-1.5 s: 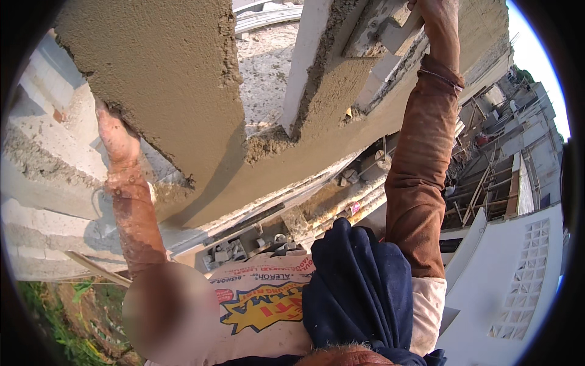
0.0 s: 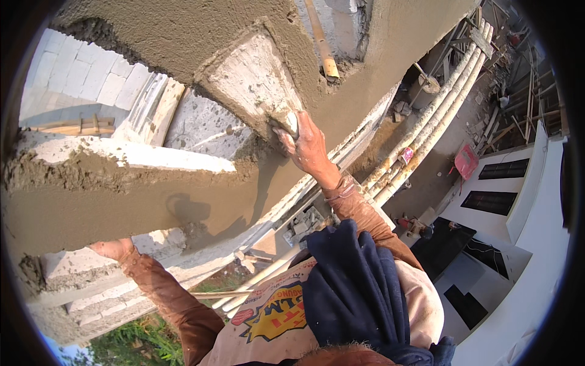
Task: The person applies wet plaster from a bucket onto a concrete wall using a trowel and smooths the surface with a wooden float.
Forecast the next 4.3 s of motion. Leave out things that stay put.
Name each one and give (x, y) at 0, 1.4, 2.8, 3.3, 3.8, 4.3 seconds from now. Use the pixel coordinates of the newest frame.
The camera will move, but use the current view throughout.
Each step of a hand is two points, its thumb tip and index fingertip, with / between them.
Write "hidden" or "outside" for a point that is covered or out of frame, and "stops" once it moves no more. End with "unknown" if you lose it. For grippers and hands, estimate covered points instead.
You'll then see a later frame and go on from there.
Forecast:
wooden plastering float: (259, 90) (326, 75) outside (307, 122) (225, 156) (52, 147)
left hand: (82, 238)/(84, 214) (83, 240)/(84, 220) (87, 226)/(91, 202) (87, 229)/(90, 206) (87, 214)/(91, 182) (88, 206)/(95, 170)
right hand: (282, 134)/(294, 119) (353, 85)/(343, 81) outside (307, 154)/(318, 137) (241, 192)/(245, 172) (84, 182)/(77, 141)

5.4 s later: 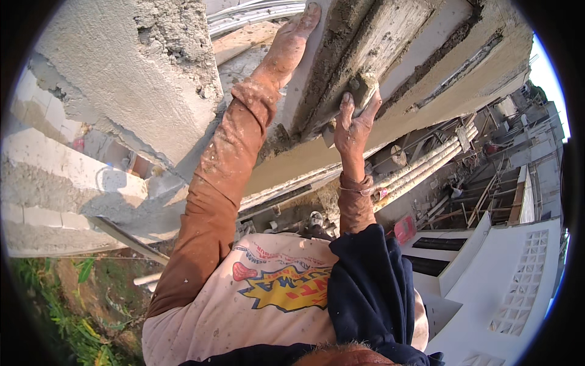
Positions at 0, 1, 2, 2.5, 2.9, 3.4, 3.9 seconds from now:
wooden plastering float: (370, 64) (334, 160) (378, 129) (314, 164) (307, 209) (411, 196) (336, 151)
left hand: (313, 14)/(316, 12) (297, 6)/outside (198, 34)/(214, 33) (166, 39)/(178, 41) (219, 18)/(214, 22) (289, 44)/(281, 11) (129, 252)/(104, 192)
right hand: (351, 95)/(371, 81) (322, 172)/(336, 166) (388, 131)/(383, 133) (325, 163)/(321, 164) (311, 209)/(310, 209) (417, 200)/(416, 198) (346, 209)/(332, 193)

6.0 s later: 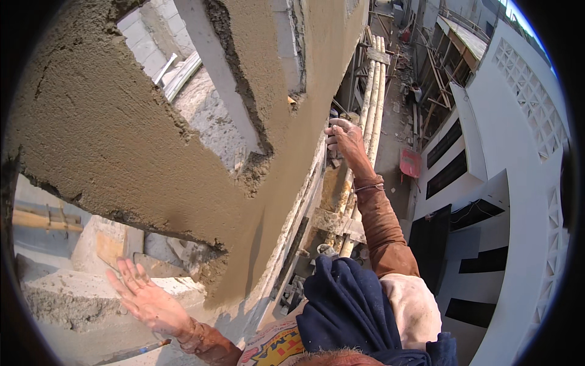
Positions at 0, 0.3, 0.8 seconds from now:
left hand: (119, 305)/(110, 269) (109, 253)/(115, 234) (119, 258)/(123, 239)
right hand: (335, 126)/(330, 121) (314, 92)/(310, 90) (280, 101)/(278, 100)

